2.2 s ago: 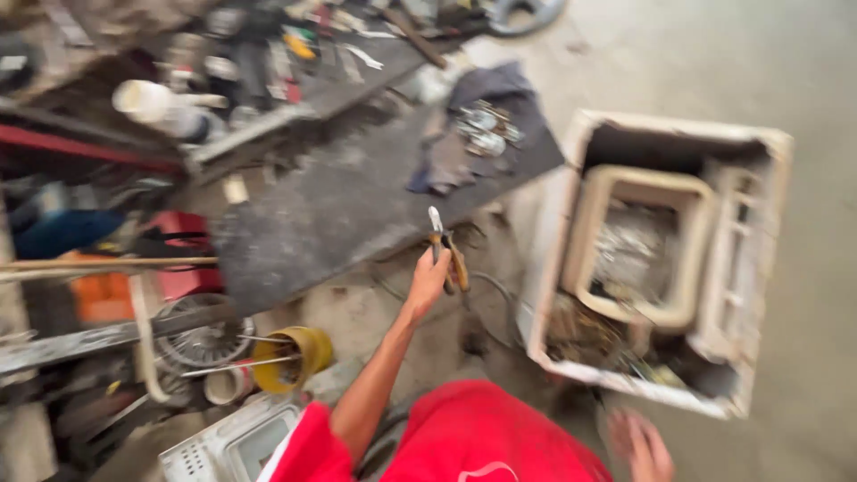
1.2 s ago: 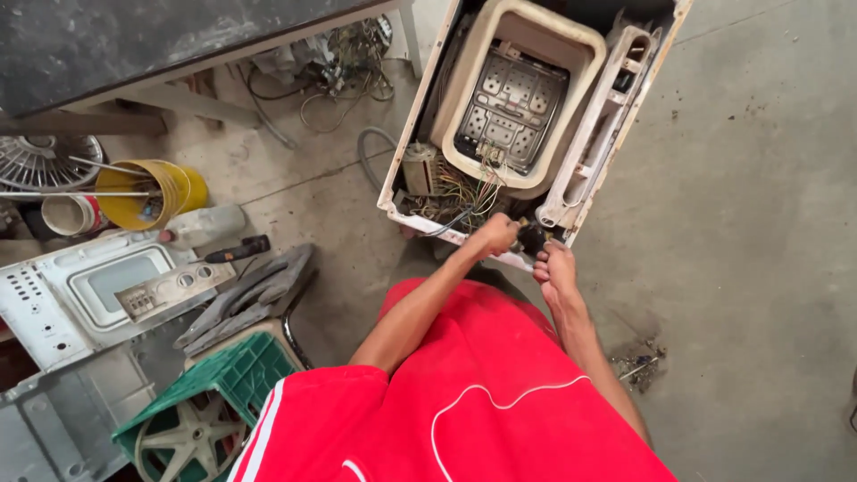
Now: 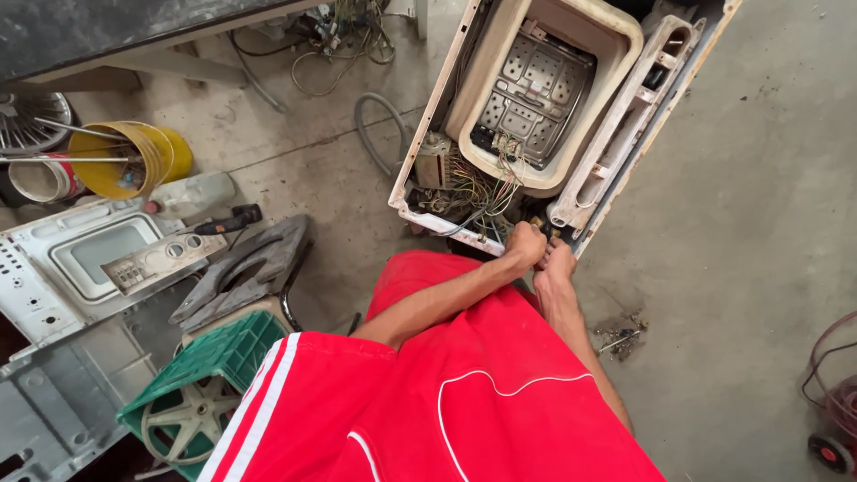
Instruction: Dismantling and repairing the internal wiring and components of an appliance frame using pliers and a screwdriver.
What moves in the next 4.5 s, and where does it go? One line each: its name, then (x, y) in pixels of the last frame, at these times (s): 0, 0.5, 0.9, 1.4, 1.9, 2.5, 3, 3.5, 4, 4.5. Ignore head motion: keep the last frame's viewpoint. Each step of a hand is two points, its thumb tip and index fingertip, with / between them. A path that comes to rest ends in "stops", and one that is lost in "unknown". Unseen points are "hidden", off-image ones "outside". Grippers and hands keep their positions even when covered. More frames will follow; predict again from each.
yellow-handled cutting pliers: (549, 246) (564, 251) (552, 252) (550, 239) (559, 259) (565, 258) (560, 252) (551, 240) (545, 234) (540, 231)
left hand: (534, 227)/(535, 238) (553, 218)/(536, 231) (530, 213)/(530, 219) (537, 225)/(542, 218) (543, 262)/(537, 238) (536, 257)/(537, 224) (542, 255)/(542, 227) (542, 244)/(545, 220) (528, 226)/(525, 205) (517, 212)/(519, 213)
right hand: (551, 241)/(550, 246) (573, 228)/(553, 229) (560, 237)/(548, 242) (565, 246)/(540, 236) (572, 270)/(559, 260) (583, 275)/(557, 255) (577, 272)/(559, 253) (563, 252)/(562, 255) (559, 244)/(550, 236) (550, 235)/(543, 224)

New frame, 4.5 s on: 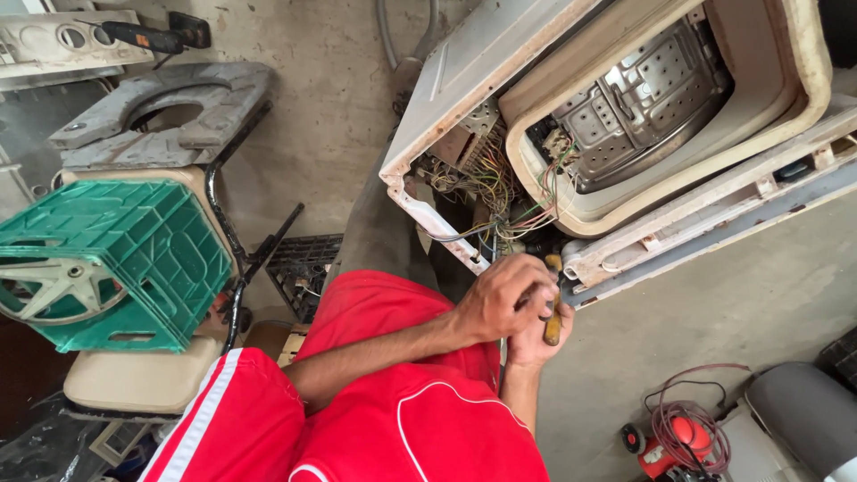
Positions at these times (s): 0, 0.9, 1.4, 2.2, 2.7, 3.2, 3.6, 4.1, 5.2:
yellow-handled cutting pliers: (552, 291) (549, 278) (543, 261) (562, 278) (561, 284) (564, 276) (569, 277) (562, 286) (578, 331)
left hand: (547, 289)/(547, 286) (550, 227)/(543, 230) (555, 232)/(548, 228) (565, 230)/(573, 206) (589, 231)/(572, 223) (591, 224)/(570, 224) (583, 225)/(568, 226) (574, 231)/(562, 235) (557, 251)/(548, 256)
right hand: (560, 303)/(558, 283) (553, 287)/(552, 268) (550, 274)/(550, 259) (569, 292)/(558, 265) (566, 299)/(551, 277) (569, 283)/(566, 267) (579, 296)/(578, 278) (565, 312)/(558, 270) (577, 363)/(545, 348)

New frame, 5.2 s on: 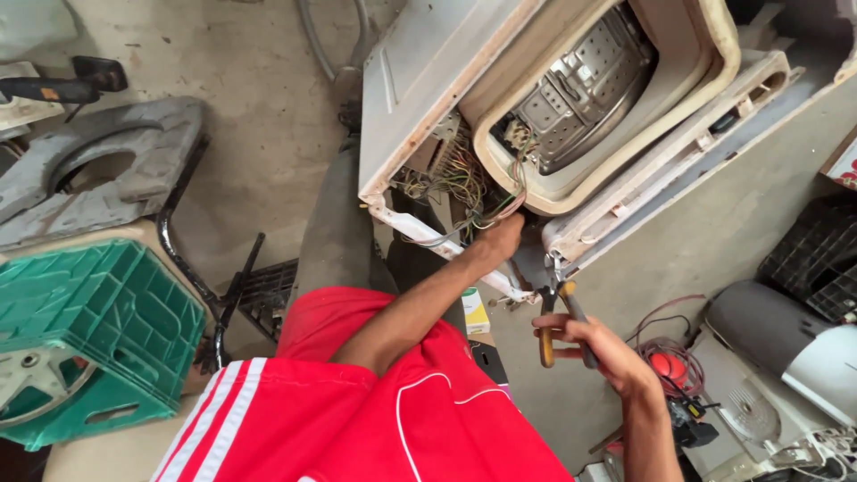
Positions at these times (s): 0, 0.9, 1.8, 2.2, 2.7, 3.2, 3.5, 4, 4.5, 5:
yellow-handled cutting pliers: (558, 304) (554, 344) (564, 392) (580, 393) (586, 407) (592, 391) (602, 418) (155, 7) outside outside
left hand: (522, 232)/(515, 239) (549, 214)/(535, 187) (519, 242)/(507, 237) (520, 238)/(509, 229) (529, 216)/(512, 208) (538, 289)/(537, 284) (566, 388)/(539, 342) (223, 21)/outside outside (434, 278)/(430, 267)
right hand: (564, 334)/(532, 327) (550, 369)/(523, 336) (546, 393)/(530, 361) (558, 387)/(544, 356) (558, 394)/(547, 366) (547, 371)/(544, 360) (536, 382)/(552, 358) (523, 322)/(520, 310) (491, 321)/(483, 312) (549, 294)/(547, 282)

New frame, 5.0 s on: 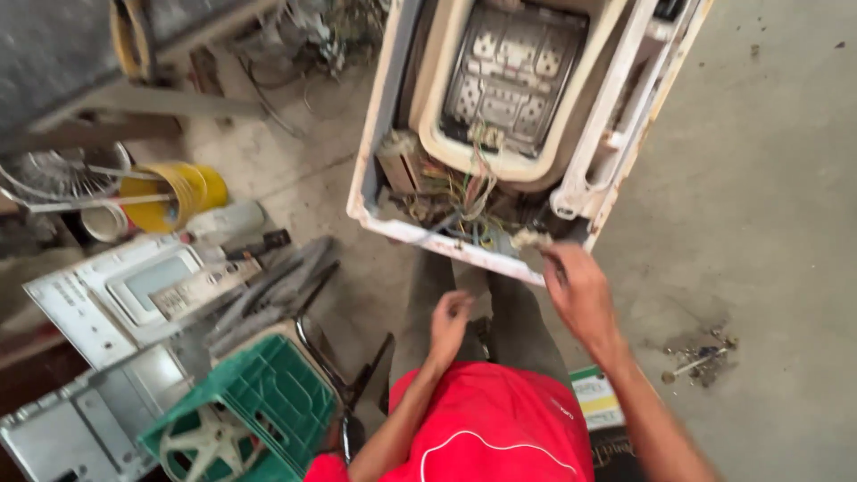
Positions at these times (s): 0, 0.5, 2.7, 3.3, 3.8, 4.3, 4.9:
beige plastic inlet valve: (530, 241) hidden (522, 209) (536, 197) (550, 185) (541, 197) (538, 208)
grey wired module with metal bracket: hidden hidden hidden (480, 218) (491, 176) (480, 189) (477, 180)
left hand: (466, 300)/(464, 292) (500, 316)/(501, 311) (461, 237)/(486, 221) (472, 239)/(486, 223) (490, 202)/(495, 182) (481, 261)/(463, 256) (495, 217)/(488, 208)
right hand: (545, 265)/(537, 253) (527, 237)/(530, 231) (503, 258)/(509, 253) (499, 259)/(503, 225) (512, 192)/(523, 195) (495, 205)/(519, 195) (469, 186)/(495, 189)

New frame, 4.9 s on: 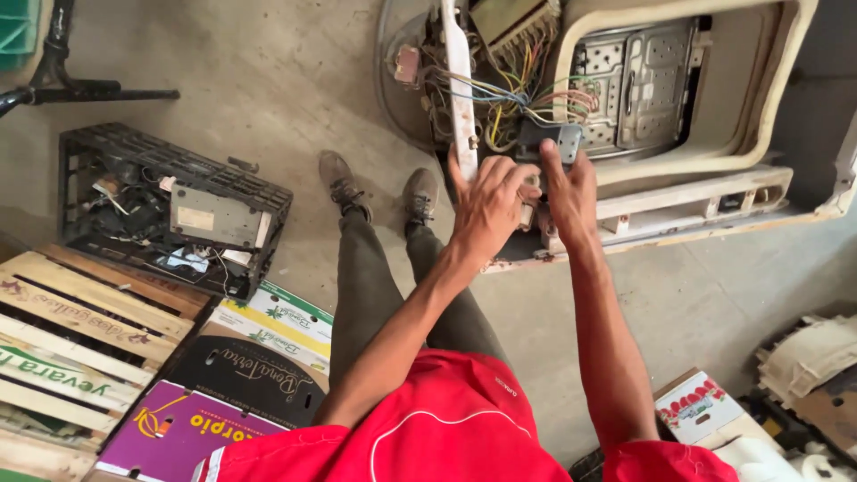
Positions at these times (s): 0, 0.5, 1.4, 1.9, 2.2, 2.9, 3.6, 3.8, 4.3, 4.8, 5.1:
beige plastic inlet valve: (526, 212) (530, 211) (528, 217) (509, 205) (516, 201) (545, 219) (550, 196) (551, 194) (526, 207) (504, 217) (499, 208)
grey wired module with metal bracket: (552, 143) (540, 141) (538, 165) (524, 153) (554, 168) (590, 180) (570, 140) (573, 144) (586, 133) (595, 175) (525, 82)
left hand: (523, 184)/(535, 173) (541, 190)/(532, 177) (531, 219)/(531, 204) (524, 208)/(515, 196) (526, 208)/(508, 182) (529, 234)/(528, 198) (586, 217)/(547, 207) (565, 207)/(541, 206) (549, 217)/(532, 205) (497, 231)/(489, 206) (496, 218)/(493, 200)
right hand: (545, 138)/(545, 166) (534, 144)/(539, 169) (557, 175)/(572, 156) (495, 175)/(513, 133) (525, 177)/(559, 151) (573, 179)/(601, 157) (563, 148)/(578, 141) (567, 143)/(574, 148) (583, 118)/(593, 143) (575, 161)/(590, 168) (582, 28)/(570, 66)

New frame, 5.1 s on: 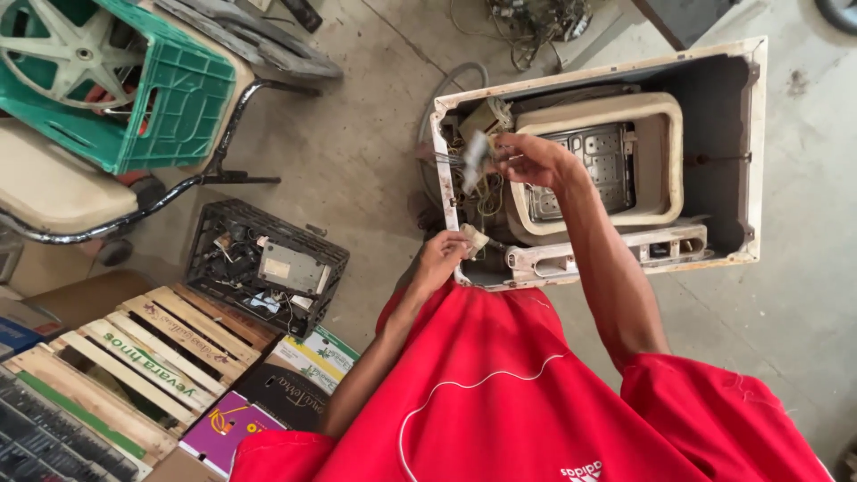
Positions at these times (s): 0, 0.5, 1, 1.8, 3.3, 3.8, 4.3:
left hand: (468, 246)/(469, 235) (435, 202)/(435, 195) (467, 234)/(464, 232) (472, 242)/(469, 257) (470, 234)/(462, 247) (470, 239)/(468, 245) (491, 262)/(464, 248)
right hand: (492, 133)/(499, 151) (540, 161)/(540, 145) (547, 231)/(551, 222) (544, 225)/(545, 224) (481, 256)/(488, 253) (493, 246)/(490, 241) (522, 217)/(547, 203)

